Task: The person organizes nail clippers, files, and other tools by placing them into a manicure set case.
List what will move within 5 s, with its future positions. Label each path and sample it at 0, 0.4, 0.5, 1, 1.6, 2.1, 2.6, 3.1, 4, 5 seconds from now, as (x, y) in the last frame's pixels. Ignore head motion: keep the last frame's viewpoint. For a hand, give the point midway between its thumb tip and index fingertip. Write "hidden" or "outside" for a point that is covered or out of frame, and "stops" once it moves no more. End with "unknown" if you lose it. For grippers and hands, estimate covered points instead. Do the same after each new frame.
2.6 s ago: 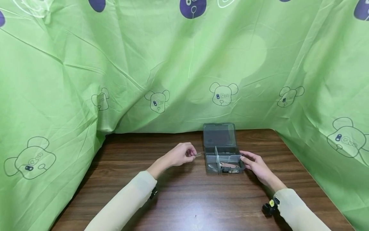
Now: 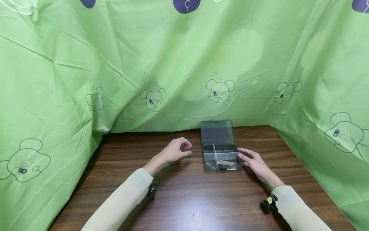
metal tweezers: (164, 165) (164, 165) (164, 165) (168, 163) (170, 162) (170, 161) (177, 155) (193, 149) (218, 146) (231, 145)
left hand: (190, 151) (176, 155) (174, 156) (167, 166) (166, 164) (167, 162) (175, 155) (190, 150) (216, 146) (229, 145)

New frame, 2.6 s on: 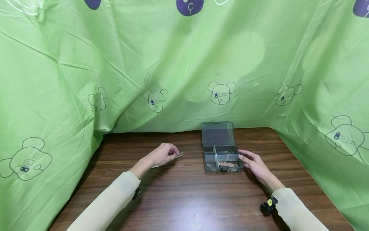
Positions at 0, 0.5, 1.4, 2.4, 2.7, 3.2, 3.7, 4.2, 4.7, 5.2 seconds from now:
metal tweezers: (178, 155) (194, 150) (219, 147) (232, 146) (233, 147) hidden hidden hidden hidden hidden
left hand: (176, 156) (191, 151) (217, 147) (230, 146) (230, 147) (229, 149) (217, 148) (192, 149) (176, 151) (166, 160)

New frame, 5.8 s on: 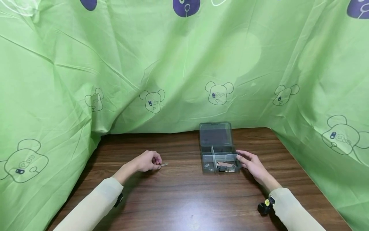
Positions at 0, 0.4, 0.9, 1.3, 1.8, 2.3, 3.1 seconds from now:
white-handled nail file: (161, 166) (162, 166) (168, 164) (183, 159) (201, 154) (214, 150) hidden
left hand: (158, 167) (158, 166) (166, 164) (179, 159) (197, 155) (211, 151) unknown

